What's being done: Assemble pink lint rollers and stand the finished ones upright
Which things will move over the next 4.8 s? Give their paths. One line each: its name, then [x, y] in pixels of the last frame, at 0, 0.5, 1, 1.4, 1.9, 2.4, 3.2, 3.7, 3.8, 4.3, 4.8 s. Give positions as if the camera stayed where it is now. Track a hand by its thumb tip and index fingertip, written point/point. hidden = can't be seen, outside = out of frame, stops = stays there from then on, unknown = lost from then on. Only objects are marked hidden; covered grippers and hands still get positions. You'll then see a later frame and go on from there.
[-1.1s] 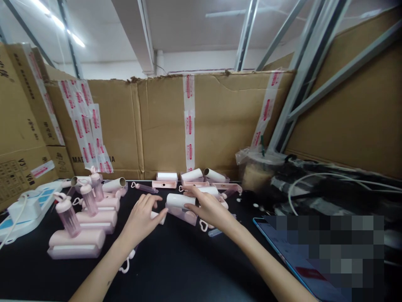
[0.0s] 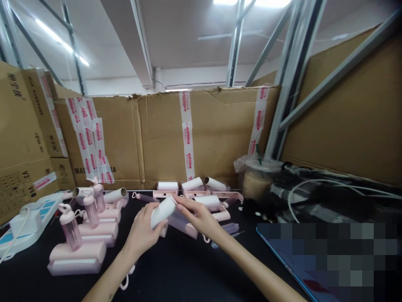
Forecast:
pink roller frame with heart-loop handle: [150, 228] [150, 228] [150, 228] [150, 228] [150, 228] [150, 228] [166, 221] [170, 224] [170, 225] [168, 230] [167, 231]
white adhesive roll: [163, 211] [166, 213] [156, 204] [158, 209] [155, 205] [161, 210] [181, 202] [175, 208] [176, 209] [167, 215] [165, 217]
left hand: [164, 219]/[161, 206] [167, 223]/[165, 208] [159, 211]/[155, 199] [153, 202]/[151, 195] [154, 203]/[145, 193] [158, 206]/[148, 192] [165, 226]/[156, 196] [178, 229]/[158, 200] [177, 229]/[157, 200] [161, 209]/[160, 207] [159, 210]/[160, 207]
right hand: [180, 206]/[172, 196] [182, 203]/[177, 201] [183, 204]/[177, 202] [189, 225]/[185, 221] [171, 217]/[173, 195] [169, 221]/[170, 201] [188, 194]/[186, 202] [182, 200]/[182, 209] [183, 200]/[183, 208] [181, 207]/[177, 210] [181, 209]/[179, 221]

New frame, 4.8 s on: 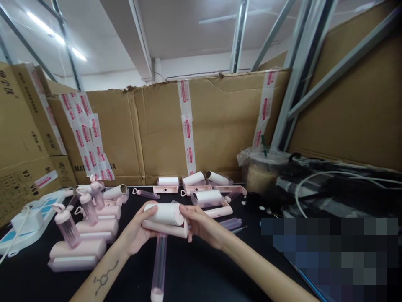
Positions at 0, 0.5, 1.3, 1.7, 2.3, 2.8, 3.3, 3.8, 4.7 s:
pink roller frame with heart-loop handle: [165, 229] [164, 236] [165, 233] [162, 238] [164, 241] [170, 246] [170, 261] [168, 266] [171, 231]
white adhesive roll: [163, 214] [164, 220] [163, 217] [162, 221] [163, 224] [161, 233] [160, 251] [160, 253] [158, 217]
left hand: [157, 207]/[158, 204] [158, 207]/[160, 208] [157, 208]/[156, 207] [155, 206]/[154, 212] [159, 209]/[162, 215] [167, 225]/[163, 221] [182, 256]/[182, 240] [182, 266]/[175, 234] [163, 190]/[175, 203]
right hand: [179, 206]/[177, 218] [176, 210]/[181, 224] [179, 205]/[178, 214] [173, 211]/[175, 225] [172, 211]/[180, 226] [170, 209]/[179, 220] [167, 225]/[182, 229] [165, 228]/[184, 236] [177, 235]/[168, 213]

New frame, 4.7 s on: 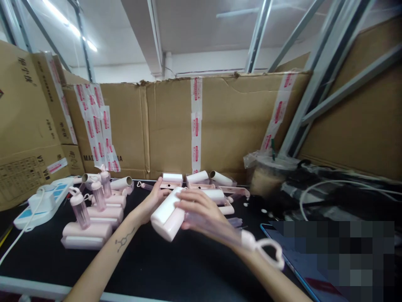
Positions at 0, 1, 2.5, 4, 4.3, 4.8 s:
pink roller frame with heart-loop handle: [177, 221] [191, 211] [138, 197] stops
white adhesive roll: [166, 208] [189, 222] [131, 206] [136, 207] stops
translucent purple roller cover: hidden [190, 228] [131, 209] [135, 211] stops
white adhesive roll: [121, 183] [121, 183] [121, 183] [179, 214] stops
translucent purple roller cover: [125, 189] [125, 189] hidden [183, 224] [182, 223] [177, 221]
pink roller frame: hidden hidden hidden [125, 184] [163, 168] [156, 195]
left hand: [171, 184]/[180, 198] [178, 233]/[175, 212] [159, 207]/[158, 193] [180, 222]/[179, 206] [180, 209]/[174, 194] [162, 190]/[163, 185]
right hand: [183, 226]/[175, 205] [185, 205]/[193, 209] [121, 182]/[120, 180] [130, 177]/[129, 174] [170, 172]/[170, 171] [161, 182]/[160, 180]

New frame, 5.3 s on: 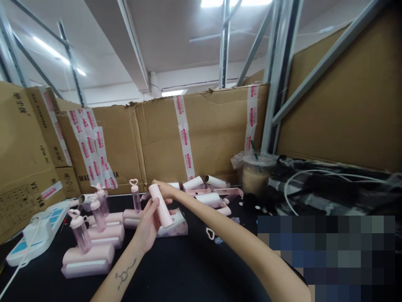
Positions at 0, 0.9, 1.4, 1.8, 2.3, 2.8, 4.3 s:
white adhesive roll: [173, 222] [173, 222] [173, 222] [173, 222] [173, 222] hidden [166, 212]
pink roller frame: [161, 206] [163, 212] [163, 213] [166, 215] [173, 198] [163, 240] [175, 263]
translucent handle with heart loop: hidden [179, 213] [176, 214] [177, 217] [198, 220] [173, 225] [156, 253]
left hand: [160, 198]/[162, 196] [163, 204]/[166, 202] [165, 208]/[167, 202] [167, 211]/[169, 203] [154, 207]/[163, 198] [170, 247]/[172, 226] [167, 218]/[165, 205]

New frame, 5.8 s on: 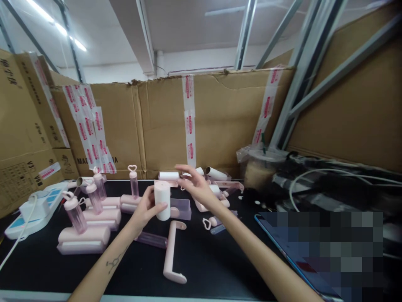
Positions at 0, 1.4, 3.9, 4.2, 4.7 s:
white adhesive roll: [163, 200] [166, 201] [163, 202] [167, 206] [170, 206]
pink roller frame: [170, 250] [170, 250] [164, 216] [168, 220] [171, 219]
translucent handle with heart loop: [151, 239] [151, 239] [164, 252] [165, 255] [168, 259]
left hand: [167, 202]/[162, 185] [165, 199]/[160, 195] [159, 193]/[156, 200] [162, 196]/[164, 201] [165, 197]/[167, 201]
right hand: [180, 182]/[172, 173] [176, 204]/[179, 181] unknown

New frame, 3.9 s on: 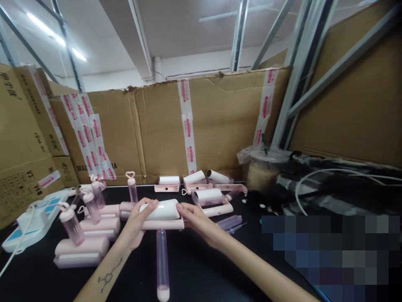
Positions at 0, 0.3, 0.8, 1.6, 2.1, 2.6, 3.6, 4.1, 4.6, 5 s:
white adhesive roll: [161, 210] [166, 213] [167, 214] [164, 216] [160, 215] [172, 203] [172, 224] [174, 230] [148, 200] [126, 203]
translucent purple roller cover: [172, 220] [172, 220] [172, 220] [172, 220] [172, 220] [172, 220] [176, 233] [175, 235] [149, 204] hidden
pink roller frame: [162, 225] [167, 229] [170, 227] [169, 229] [164, 227] [175, 194] [176, 213] [176, 223] [149, 192] [129, 196]
translucent handle with heart loop: [163, 264] [164, 268] [167, 273] [170, 276] [166, 269] [199, 184] [177, 189] [176, 202] [148, 174] [127, 179]
left hand: [156, 201]/[154, 207] [160, 203]/[162, 208] [163, 204]/[166, 207] [162, 206]/[157, 214] [161, 206]/[155, 209] [157, 207]/[161, 202] [171, 235]/[160, 199] [175, 238]/[161, 200] [163, 214]/[157, 204] [164, 214]/[158, 206]

